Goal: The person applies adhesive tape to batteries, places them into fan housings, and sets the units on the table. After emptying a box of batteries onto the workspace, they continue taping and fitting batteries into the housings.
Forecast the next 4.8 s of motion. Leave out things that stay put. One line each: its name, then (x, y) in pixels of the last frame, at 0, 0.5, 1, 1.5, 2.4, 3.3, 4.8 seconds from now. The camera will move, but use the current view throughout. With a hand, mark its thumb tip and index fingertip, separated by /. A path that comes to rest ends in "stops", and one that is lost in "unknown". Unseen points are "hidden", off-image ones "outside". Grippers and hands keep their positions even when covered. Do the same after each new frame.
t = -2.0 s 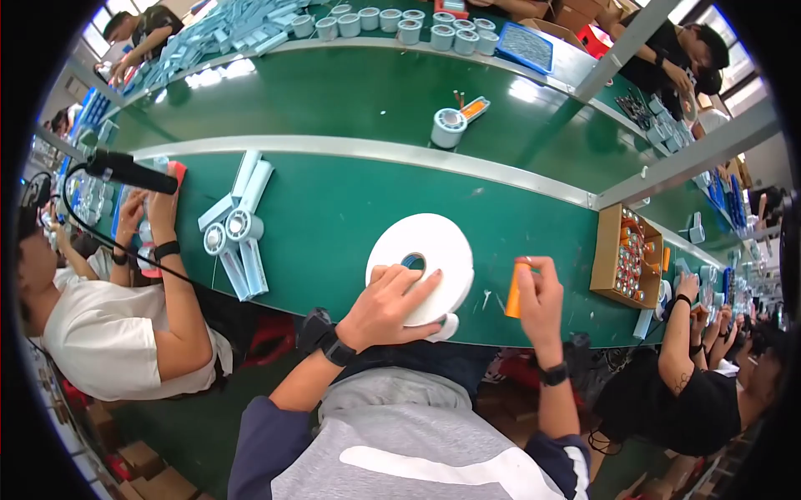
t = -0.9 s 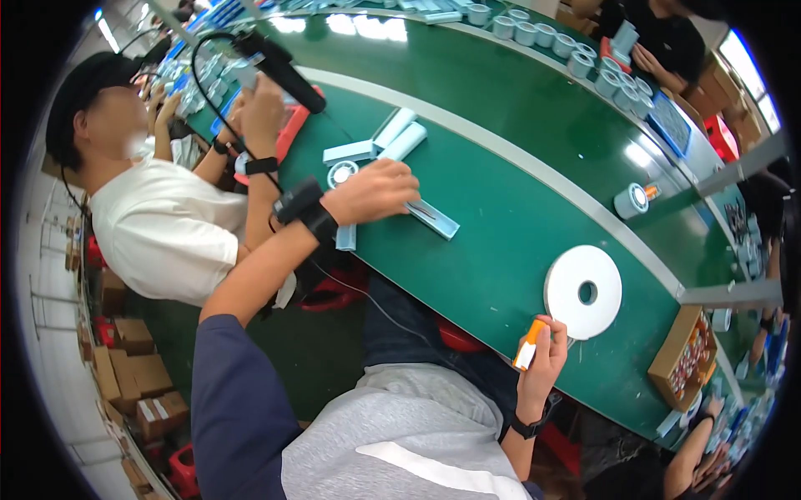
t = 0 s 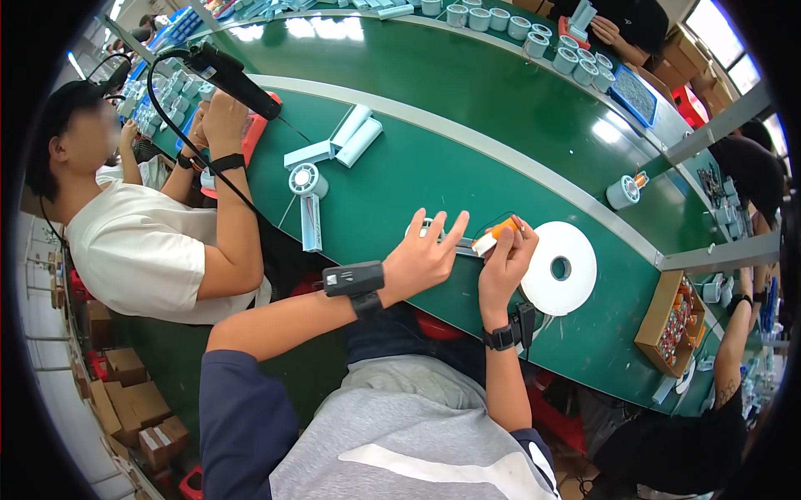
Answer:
white adhesive tape roll: (558, 267) (558, 267) (558, 267) (558, 267) (558, 267) (543, 251) (521, 303)
orange battery: (496, 235) (494, 242) hidden hidden (494, 144) (624, 182) (624, 182)
light blue fan housing: (448, 240) (461, 242) hidden hidden (468, 146) (603, 186) (603, 186)
orange battery: hidden hidden hidden hidden hidden (558, 351) (697, 261)
left hand: (447, 252)/(447, 239) (457, 252)/(450, 248) (466, 245)/(459, 241) (462, 239)/(461, 224) (440, 157)/(441, 132) (511, 291)/(508, 282) (510, 334)/(521, 298)
right hand: (508, 229)/(511, 220) (503, 251)/(522, 247) (489, 252)/(484, 240) (486, 259)/(483, 253) (613, 312)/(615, 310) (578, 353)/(582, 341) (684, 248)/(687, 241)

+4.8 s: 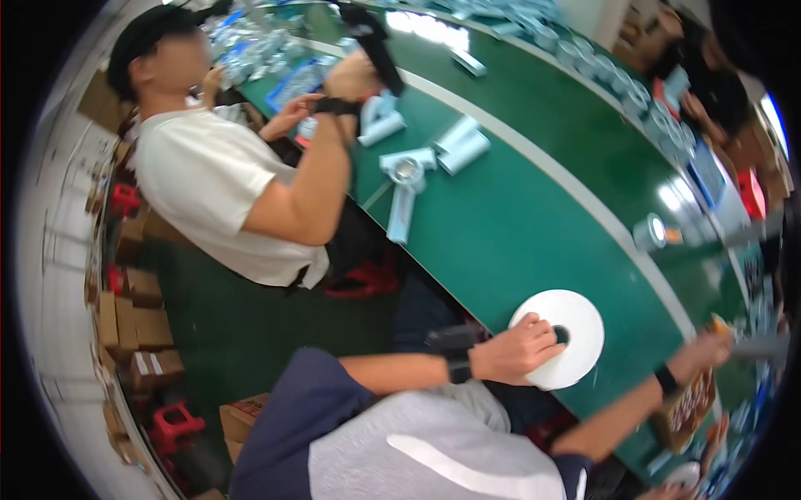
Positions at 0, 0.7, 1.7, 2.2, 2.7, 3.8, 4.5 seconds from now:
white adhesive tape roll: (558, 337) (594, 313) stops
orange battery: (718, 327) (554, 347) (553, 309) (535, 302) (542, 303) (728, 311) (728, 311)
light blue fan housing: (404, 191) (418, 203) (512, 297) (506, 290) (523, 297) (721, 313) (721, 313)
cardboard battery box: (686, 406) (686, 406) (686, 406) (686, 406) (686, 406) (686, 406) (652, 415)
cardboard divider insert: hidden hidden hidden hidden hidden (679, 381) (633, 407)
bunch of orange batteries: (690, 405) (690, 405) (690, 405) (690, 405) (690, 405) (690, 405) (663, 409)
left hand: (542, 365)/(561, 333) (402, 209)/(414, 194) (510, 316)/(506, 311) (517, 313)/(513, 308) (504, 316)/(515, 297) (619, 216)/(632, 190) (648, 378)/(651, 364)
right hand: (711, 313)/(714, 307) (562, 338)/(560, 326) (549, 323)/(568, 313) (540, 324)/(540, 310) (523, 335)/(514, 312) (670, 418)/(670, 422) (606, 442)/(608, 440)

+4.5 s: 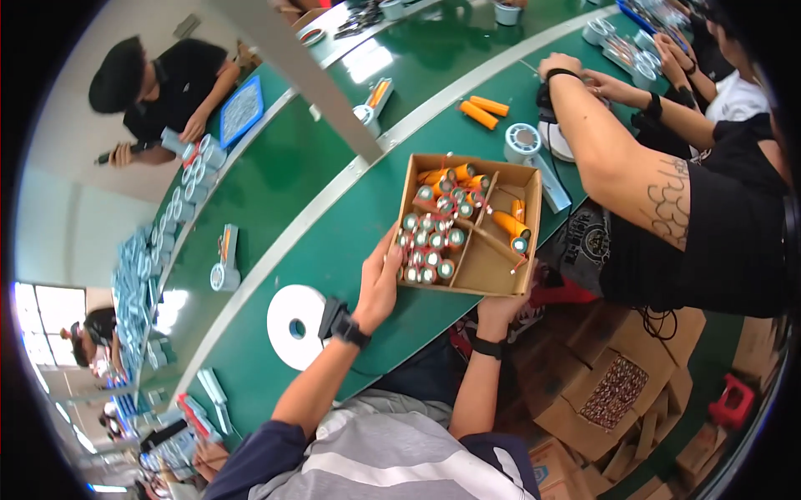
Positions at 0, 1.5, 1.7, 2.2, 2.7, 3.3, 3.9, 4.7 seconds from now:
white adhesive tape roll: (299, 327) (299, 327) (299, 327) (299, 327) (299, 327) (299, 327) (299, 327) (274, 340)
cardboard battery box: (468, 225) (426, 176) (435, 179) (621, 273) hidden hidden hidden hidden
cardboard divider insert: (476, 226) hidden hidden (441, 184) (430, 164) (622, 366) hidden hidden
bunch of orange batteries: (444, 225) (415, 239) stops
orange battery: hidden hidden hidden hidden hidden hidden (511, 228) (548, 236)
left hand: (397, 247)/(396, 223) (352, 174)/(363, 169) (337, 184)/(352, 162) (468, 270)/(421, 220) (405, 187)/(403, 171) (570, 418)/(587, 406) (320, 379)/(307, 363) (315, 361)/(283, 342)
right hand: (515, 271)/(523, 255) (484, 163)/(503, 140) (504, 177)/(509, 160) (603, 295)/(575, 245) (617, 420)/(632, 423) (606, 415)/(628, 378) (529, 256)/(532, 225) (540, 235)/(561, 232)

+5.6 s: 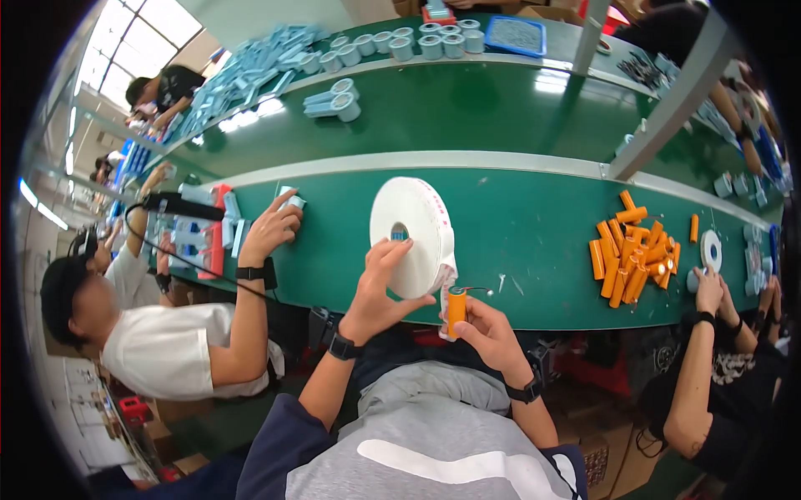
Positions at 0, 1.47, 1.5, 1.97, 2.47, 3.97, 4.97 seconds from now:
white adhesive tape roll: (411, 237) (363, 243) (370, 242) (451, 225) hidden (487, 189) (487, 189)
orange battery: (457, 314) (465, 227) (454, 231) (617, 108) hidden (417, 242) hidden
light blue fan housing: (338, 109) (338, 109) (338, 109) (338, 109) (427, 88) hidden hidden
left hand: (431, 301)/(407, 244) (407, 289)/(392, 240) (411, 289)/(398, 240) (485, 273)/(481, 235) (468, 124)/(459, 115) (385, 247)/(379, 246) (423, 229)/(411, 233)
right hand: (456, 328)/(443, 308) (455, 208)/(458, 206) (446, 209)/(449, 207) (627, 97)/(624, 100) (499, 172)/(494, 177) (432, 244)/(408, 246) (428, 229)/(434, 225)

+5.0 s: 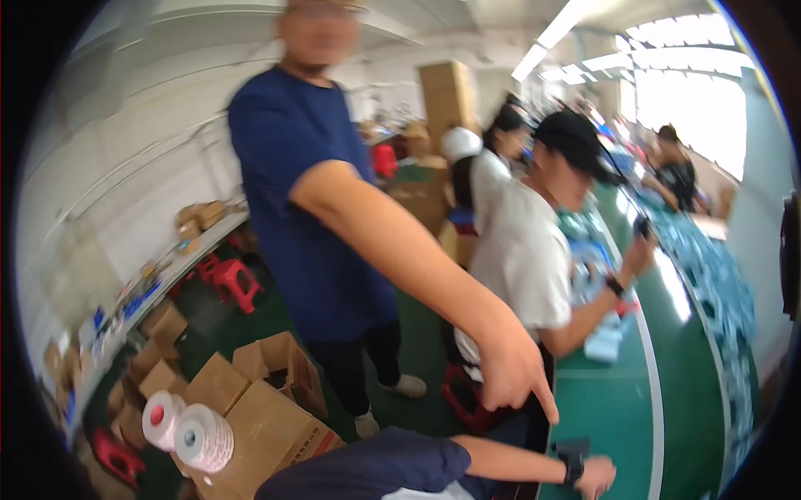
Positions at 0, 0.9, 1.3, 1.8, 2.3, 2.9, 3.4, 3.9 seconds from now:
orange battery: hidden (589, 498) (588, 497) hidden hidden hidden (555, 490) (561, 489)
left hand: (596, 496)/(593, 486) (599, 480)/(597, 476) (606, 463)/(602, 466) (600, 489)/(601, 486) outside unknown
right hand: (596, 499)/outside outside (591, 499)/(589, 499) outside (554, 481)/(549, 489) (543, 486)/(538, 489) (547, 497)/(561, 489) (555, 495)/(565, 490)

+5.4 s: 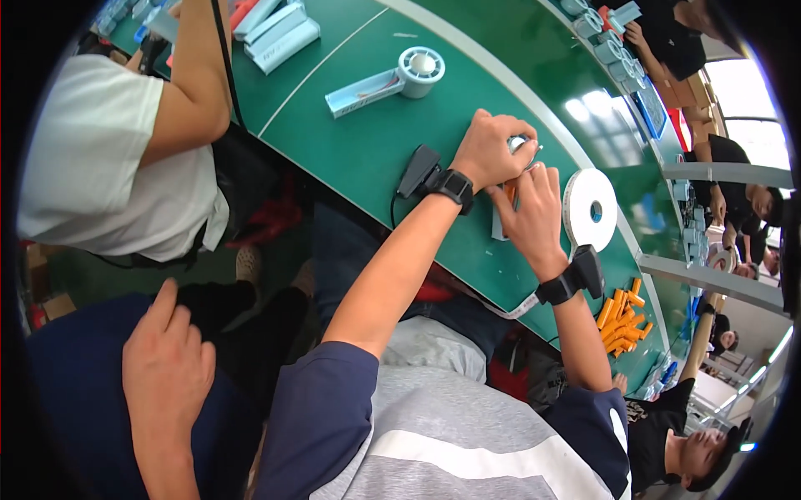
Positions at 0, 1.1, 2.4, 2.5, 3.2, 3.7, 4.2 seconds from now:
white adhesive tape roll: (591, 211) (591, 211) (591, 211) (591, 211) (593, 209) (571, 216) (584, 195)
orange battery: (511, 195) (533, 224) (571, 246) (562, 248) (572, 290) (571, 295) (595, 320)
light blue fan housing: (511, 181) (513, 192) (501, 185) (506, 188) (498, 160) stops
left hand: (534, 142)/(531, 138) (532, 140)/(531, 140) (513, 129)/(518, 131) (517, 131)/(522, 135) (569, 225)/(591, 222) (555, 262)/(576, 225) (570, 253)/(586, 206)
right hand: (495, 185)/(512, 175) (533, 223)/(546, 222) (588, 235)/(580, 210) (579, 234)/(569, 212) (581, 282)/(576, 268) (576, 281)/(559, 276) (600, 303)/(597, 296)

